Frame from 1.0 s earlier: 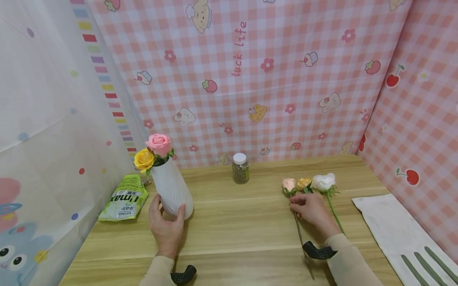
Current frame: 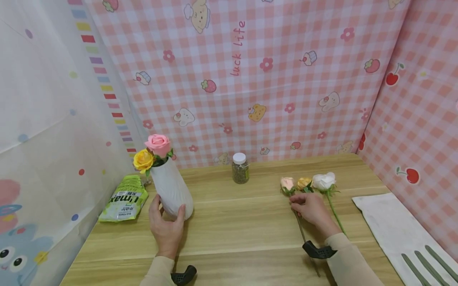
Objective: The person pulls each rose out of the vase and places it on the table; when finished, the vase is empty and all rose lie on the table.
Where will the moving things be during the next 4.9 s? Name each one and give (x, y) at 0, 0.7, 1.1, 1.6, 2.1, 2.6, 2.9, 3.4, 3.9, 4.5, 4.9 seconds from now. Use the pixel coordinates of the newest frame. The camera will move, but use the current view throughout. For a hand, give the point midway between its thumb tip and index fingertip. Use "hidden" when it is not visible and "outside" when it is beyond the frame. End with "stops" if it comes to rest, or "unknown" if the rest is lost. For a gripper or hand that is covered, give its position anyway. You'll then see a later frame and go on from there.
pink rose: (158, 145) (158, 145) (158, 145) (158, 145) (158, 145) (158, 145) (158, 145) (158, 146) (155, 134) (162, 133) (165, 132)
right hand: (286, 199) (286, 199) (287, 198) (290, 190) (249, 162) (180, 163) (167, 162) (163, 163) (159, 152) stops

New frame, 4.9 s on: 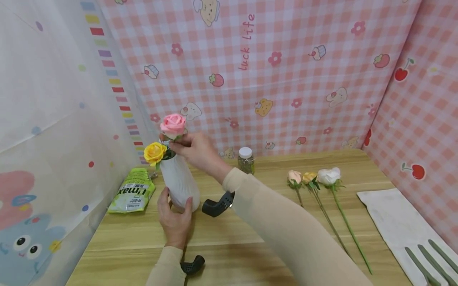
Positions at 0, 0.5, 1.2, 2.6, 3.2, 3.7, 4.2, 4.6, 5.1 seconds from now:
pink rose: (174, 126) (199, 111) (303, 103) (284, 153) (278, 162) (277, 168) (275, 175) (278, 176) (272, 178)
right hand: (171, 146) (187, 127) (268, 118) (285, 172) (280, 177) (276, 187) (275, 192) stops

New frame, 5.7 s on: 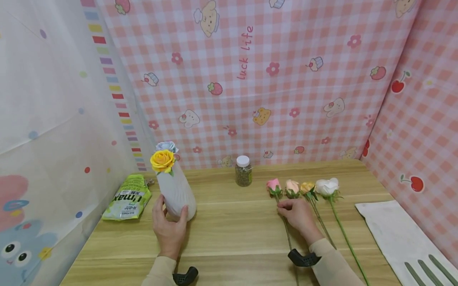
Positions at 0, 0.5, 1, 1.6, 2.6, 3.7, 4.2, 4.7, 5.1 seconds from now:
bright yellow rose: (162, 161) (162, 161) (162, 161) (162, 161) (162, 161) (154, 161) (155, 160) (160, 149) (165, 149)
right hand: (274, 204) (275, 206) (278, 202) (275, 208) (260, 189) (164, 171) (160, 170) (165, 156) (169, 157)

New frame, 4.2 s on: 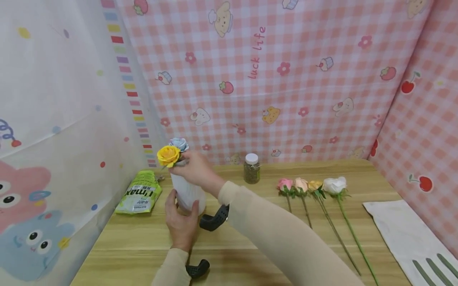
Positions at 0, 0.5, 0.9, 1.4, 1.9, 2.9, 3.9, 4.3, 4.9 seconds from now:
bright yellow rose: (168, 156) (174, 145) (178, 146) (180, 141) (183, 132) (291, 103) (273, 168) (266, 180) (268, 184)
right hand: (173, 166) (178, 153) (183, 153) (183, 153) (183, 145) (266, 118) (272, 182) (266, 191) (266, 197)

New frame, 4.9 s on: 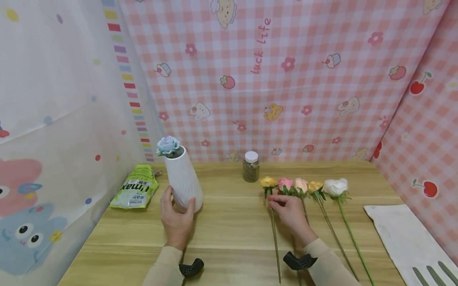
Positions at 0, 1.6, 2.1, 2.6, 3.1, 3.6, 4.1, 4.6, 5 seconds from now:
right hand: (266, 197) (266, 200) (267, 199) (268, 187) (223, 159) (181, 146) (171, 150) stops

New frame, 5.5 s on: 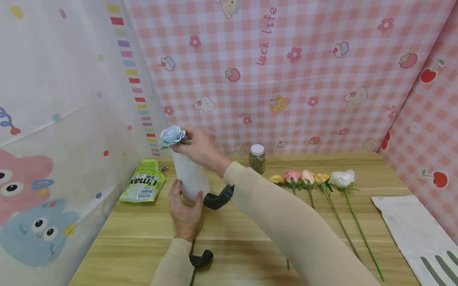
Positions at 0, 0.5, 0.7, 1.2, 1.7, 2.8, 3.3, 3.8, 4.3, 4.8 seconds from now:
light blue rose: (172, 136) (187, 129) (187, 132) (189, 125) (202, 112) (299, 107) (296, 133) (264, 163) (260, 176) (260, 181)
right hand: (175, 139) (185, 145) (186, 146) (188, 141) (195, 127) (273, 116) (283, 145) (262, 178) (259, 188) (258, 191)

